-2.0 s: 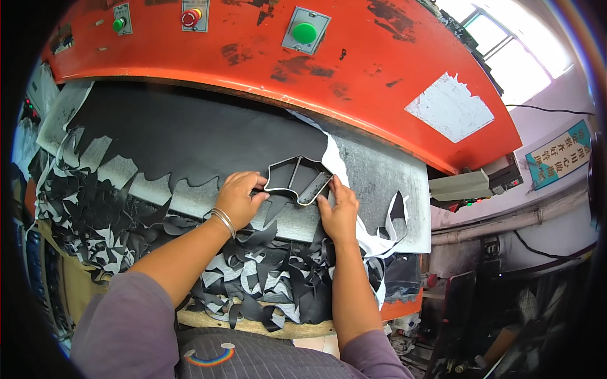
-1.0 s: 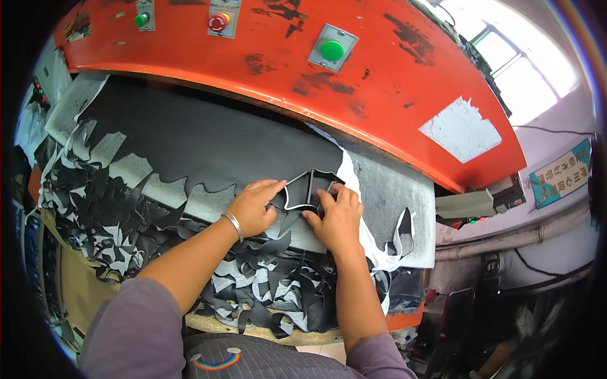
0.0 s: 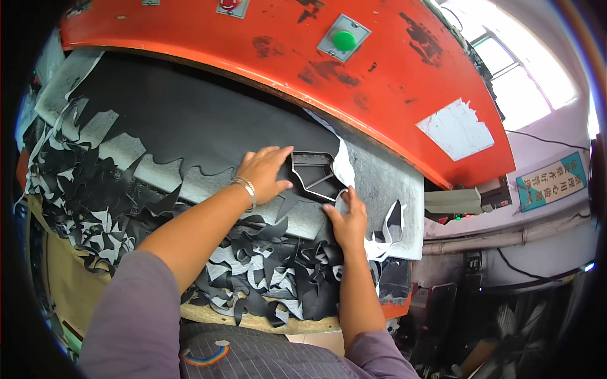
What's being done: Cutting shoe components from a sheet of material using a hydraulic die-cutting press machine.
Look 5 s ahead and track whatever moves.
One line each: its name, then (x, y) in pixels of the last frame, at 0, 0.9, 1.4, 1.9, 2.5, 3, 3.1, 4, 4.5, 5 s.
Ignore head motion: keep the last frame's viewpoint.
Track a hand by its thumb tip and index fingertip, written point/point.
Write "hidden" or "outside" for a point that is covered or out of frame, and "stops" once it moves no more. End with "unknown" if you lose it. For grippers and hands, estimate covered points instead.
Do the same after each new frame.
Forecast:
metal cutting die: (317, 175) (314, 178) (312, 175) (316, 176) (312, 183) hidden hidden hidden (307, 177) (322, 203)
sliding press table with white cutting board: (230, 196) (230, 196) (230, 196) (230, 196) (230, 196) (230, 196) (230, 196) (223, 171) (206, 187) (206, 187)
left hand: (288, 186)/(287, 151) (284, 189)/(284, 159) (284, 186)/(284, 161) (285, 185)/(285, 158) (262, 178)/(260, 154) unknown
right hand: (326, 211)/(354, 189) (325, 203)/(348, 178) (328, 201)/(349, 176) (329, 202)/(349, 179) (330, 206)/(355, 183) (317, 109)/(349, 122) (316, 102)/(349, 119) (216, 328)/(238, 318) (307, 184)/(324, 185) (323, 215)/(329, 206)

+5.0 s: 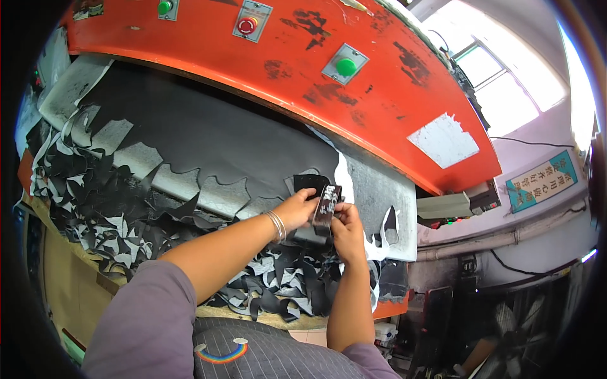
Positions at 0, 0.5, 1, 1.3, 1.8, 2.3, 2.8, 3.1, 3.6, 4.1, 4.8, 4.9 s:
metal cutting die: (326, 208) (338, 246) (289, 170) (273, 179) (275, 169) (266, 171) stops
black cut shoe piece: (307, 186) (310, 229) (253, 287) (255, 282) stops
left hand: (320, 201)/(313, 189) (301, 239)/(290, 235) (235, 299)/(223, 281) (231, 244)/(224, 219) (259, 208)/(241, 167) (238, 184)/(236, 149) (237, 179)/(236, 153) (237, 175)/(237, 155) (229, 176)/(236, 155) (225, 175)/(235, 154) (224, 178)/(233, 149) (223, 177)/(232, 148)
right hand: (328, 217)/(333, 209) (345, 244)/(354, 233) (296, 173)/(287, 165) (284, 183)/(280, 187) (288, 190)/(307, 154) (278, 200)/(304, 160) (278, 192)/(306, 165) (290, 183)/(299, 163) (292, 179)/(296, 160) (292, 177)/(296, 159) (311, 205)/(324, 184) (325, 200)/(335, 184)

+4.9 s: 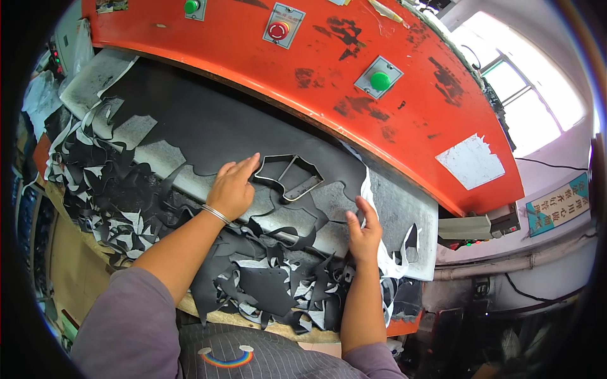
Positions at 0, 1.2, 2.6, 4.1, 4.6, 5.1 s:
metal cutting die: (288, 176) (290, 178) (271, 187) hidden (276, 197) (298, 217)
black cut shoe piece: (267, 289) (267, 289) (267, 289) (269, 293) (273, 295) (253, 268)
sliding press table with white cutting board: (233, 199) (233, 199) (233, 199) (241, 187) (209, 182) (209, 182)
left hand: (246, 184)/(257, 155) (246, 185)/(256, 154) (192, 121)/(197, 113) (256, 298)/(247, 283) (261, 300)/(253, 287) (234, 268)/(239, 251)
right hand: (347, 215)/(358, 199) (316, 192)/(322, 170) (362, 163)/(378, 159) (248, 344)/(268, 326) (269, 218)/(293, 200) (301, 231)/(311, 231)

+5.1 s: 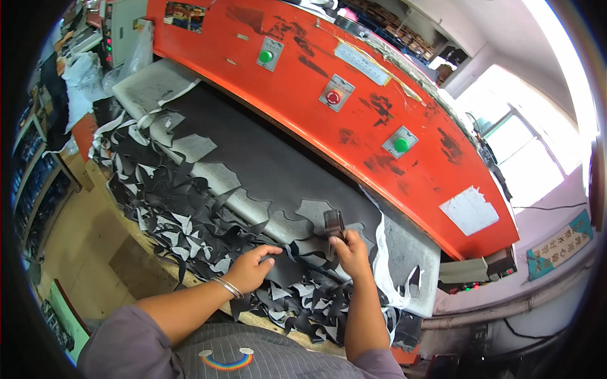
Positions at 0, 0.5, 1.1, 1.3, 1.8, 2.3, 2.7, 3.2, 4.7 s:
metal cutting die: (334, 227) (285, 265) hidden hidden hidden hidden hidden hidden hidden
black cut shoe piece: (285, 270) (263, 281) (214, 241) (219, 250) (203, 230) (229, 295) (179, 343) (121, 359) hidden
black cut shoe piece: hidden (271, 263) (209, 233) (216, 244) (270, 249) (226, 294) (173, 345) (118, 359) hidden
left hand: (274, 264)/(280, 252) (272, 253)/(279, 271) (188, 251)/(209, 246) (186, 263)/(207, 253) (197, 246)/(208, 238) (196, 284)/(228, 289) (178, 342)/(187, 334) (124, 364)/(124, 361) (156, 363)/(159, 362)
right hand: (331, 243)/(337, 245) (283, 289)/(284, 277) (271, 288)/(280, 286) (262, 260)/(253, 254) (290, 258)/(284, 256) (236, 274)/(230, 266) (158, 332)/(152, 319) (140, 264)/(126, 251) (299, 283)/(305, 265)

